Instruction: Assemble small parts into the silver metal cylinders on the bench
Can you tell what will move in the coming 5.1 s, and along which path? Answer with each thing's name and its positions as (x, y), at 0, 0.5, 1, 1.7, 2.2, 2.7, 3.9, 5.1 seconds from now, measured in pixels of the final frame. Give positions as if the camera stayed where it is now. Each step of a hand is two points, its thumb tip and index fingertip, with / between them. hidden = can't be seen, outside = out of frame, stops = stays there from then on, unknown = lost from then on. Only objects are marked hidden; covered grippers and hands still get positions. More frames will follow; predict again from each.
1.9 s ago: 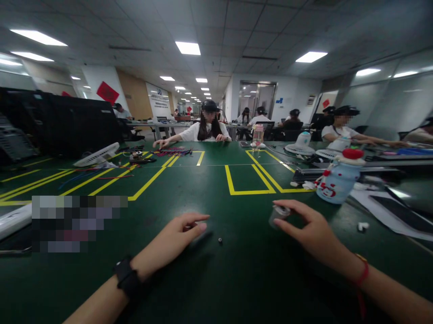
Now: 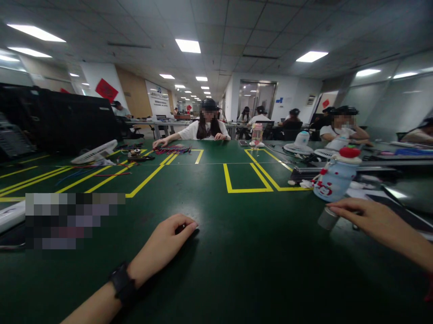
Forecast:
silver metal cylinder: (328, 219) (287, 218) (232, 222) (252, 216) (290, 217) (321, 217) (321, 217) (231, 231)
small metal nut: hidden hidden (230, 217) (219, 234) (219, 234) hidden hidden hidden
left hand: (198, 222)/(200, 229) (199, 224)/(200, 229) (226, 217)/(228, 213) (209, 225)/(213, 219) (194, 216)/(197, 217) (193, 219)/(197, 222) (197, 220)/(200, 223) (217, 220)/(235, 218)
right hand: (335, 208)/(330, 207) (293, 226)/(284, 204) (230, 237)/(233, 203) (255, 223)/(251, 204) (298, 220)/(303, 196) (244, 220)/(240, 222) (326, 215)/(320, 201) (237, 218)/(225, 215)

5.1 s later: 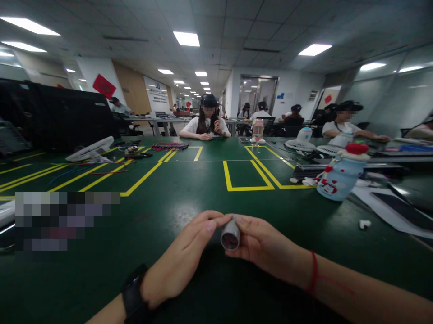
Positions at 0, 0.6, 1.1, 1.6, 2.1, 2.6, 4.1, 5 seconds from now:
silver metal cylinder: (231, 235) (231, 226) (234, 228) (289, 211) (345, 222) (345, 222) (345, 222) (293, 210)
small metal nut: hidden hidden (217, 212) (219, 236) (219, 236) hidden hidden hidden
left hand: (215, 223)/(236, 220) (217, 224)/(227, 213) (217, 218)/(222, 216) (188, 220)/(195, 209) (183, 227)/(190, 219) (182, 232)/(189, 220) stops
right hand: (238, 219)/(225, 216) (234, 238)/(225, 209) (234, 240)/(231, 214) (287, 217)/(287, 198) (287, 229)/(285, 205) (303, 211)/(301, 206) (356, 214)/(355, 214) (300, 216)/(296, 194)

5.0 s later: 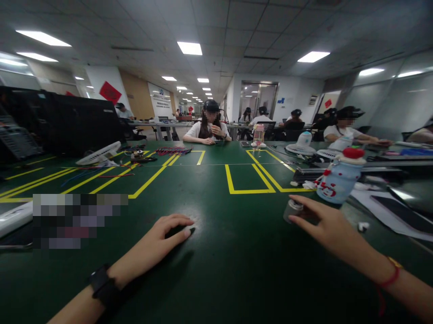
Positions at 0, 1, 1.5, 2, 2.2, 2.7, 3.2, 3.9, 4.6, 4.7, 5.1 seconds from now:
silver metal cylinder: (292, 212) (334, 217) (334, 217) (333, 217) (331, 216) (245, 223) (235, 222) (230, 226) (234, 227) (247, 222) (325, 220)
small metal nut: hidden hidden hidden hidden hidden hidden hidden (229, 219) (223, 233) stops
left hand: (189, 231)/(194, 223) (190, 231)/(195, 223) (190, 230)/(195, 224) (190, 231)/(196, 223) (190, 231)/(195, 223) (198, 228)/(201, 219) (233, 239)/(234, 220) (231, 236)/(231, 212) (224, 235)/(226, 226) (215, 226)/(217, 215) (185, 217)/(187, 216)
right hand: (299, 217)/(295, 196) (335, 207)/(334, 206) (334, 201)/(342, 204) (340, 207)/(340, 204) (339, 218)/(340, 209) (252, 215)/(245, 211) (248, 220)/(238, 211) (234, 237)/(230, 211) (236, 239)/(231, 214) (250, 231)/(246, 208) (318, 224)/(325, 201)

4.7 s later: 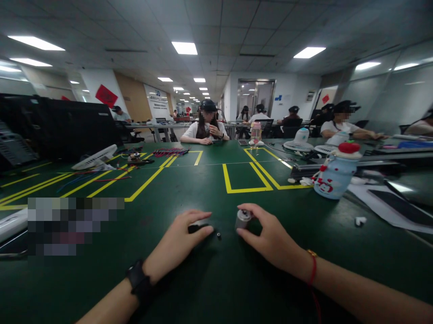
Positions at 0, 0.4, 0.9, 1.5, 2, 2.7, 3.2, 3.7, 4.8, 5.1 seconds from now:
silver metal cylinder: (242, 221) (321, 217) (322, 217) (322, 217) (320, 216) (229, 225) (233, 227) (330, 217) stops
left hand: (210, 227)/(213, 215) (180, 218)/(183, 217) (183, 222)/(185, 223) (184, 221)/(187, 222) (184, 221)/(187, 223) (226, 217)/(230, 215) (216, 232)/(221, 227) (182, 219)/(186, 218) (186, 220)/(188, 224) (187, 221)/(188, 225)
right hand: (246, 230)/(241, 207) (315, 220)/(321, 197) (232, 224)/(231, 224) (328, 205)/(327, 205) (322, 219)/(317, 200) (231, 239)/(230, 206) (236, 236)/(227, 214) (326, 220)/(329, 200) (333, 207)/(330, 206) (337, 206)/(336, 208)

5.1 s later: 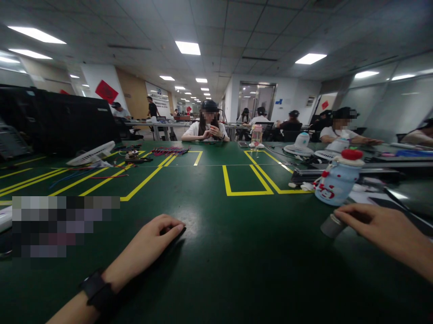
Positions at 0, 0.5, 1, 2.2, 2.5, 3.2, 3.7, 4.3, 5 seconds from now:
silver metal cylinder: (333, 225) (332, 224) (234, 239) (285, 214) (288, 217) (345, 226) (345, 226) (345, 226) (284, 217)
right hand: (341, 213)/(340, 215) (341, 221)/(331, 208) (241, 240)/(227, 213) (283, 208)/(274, 204) (289, 209)/(277, 206) (271, 239)/(267, 215) (317, 212)/(319, 208) (352, 218)/(348, 215) (289, 224)/(280, 201)

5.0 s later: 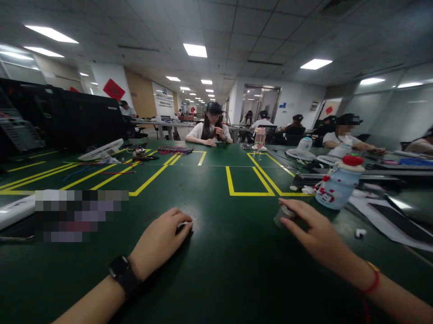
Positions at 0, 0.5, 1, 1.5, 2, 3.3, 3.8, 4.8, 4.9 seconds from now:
silver metal cylinder: (284, 216) (238, 227) (232, 226) (236, 228) (306, 216) (328, 224) (328, 224) (229, 226) (232, 226)
small metal nut: hidden hidden hidden (220, 230) (220, 234) hidden hidden (226, 212) (222, 217)
left hand: (196, 223)/(197, 224) (224, 237)/(238, 221) (229, 227)/(235, 221) (218, 230)/(223, 227) (182, 222)/(185, 208) (180, 230)/(183, 214) (180, 231)/(183, 215) (225, 212)/(228, 216) (222, 218)/(224, 221)
right hand: (288, 223)/(281, 202) (241, 217)/(228, 223) (232, 239)/(227, 209) (236, 240)/(232, 216) (303, 223)/(302, 204) (338, 214)/(339, 214) (340, 220)/(333, 206) (231, 237)/(232, 207) (233, 237)/(233, 209)

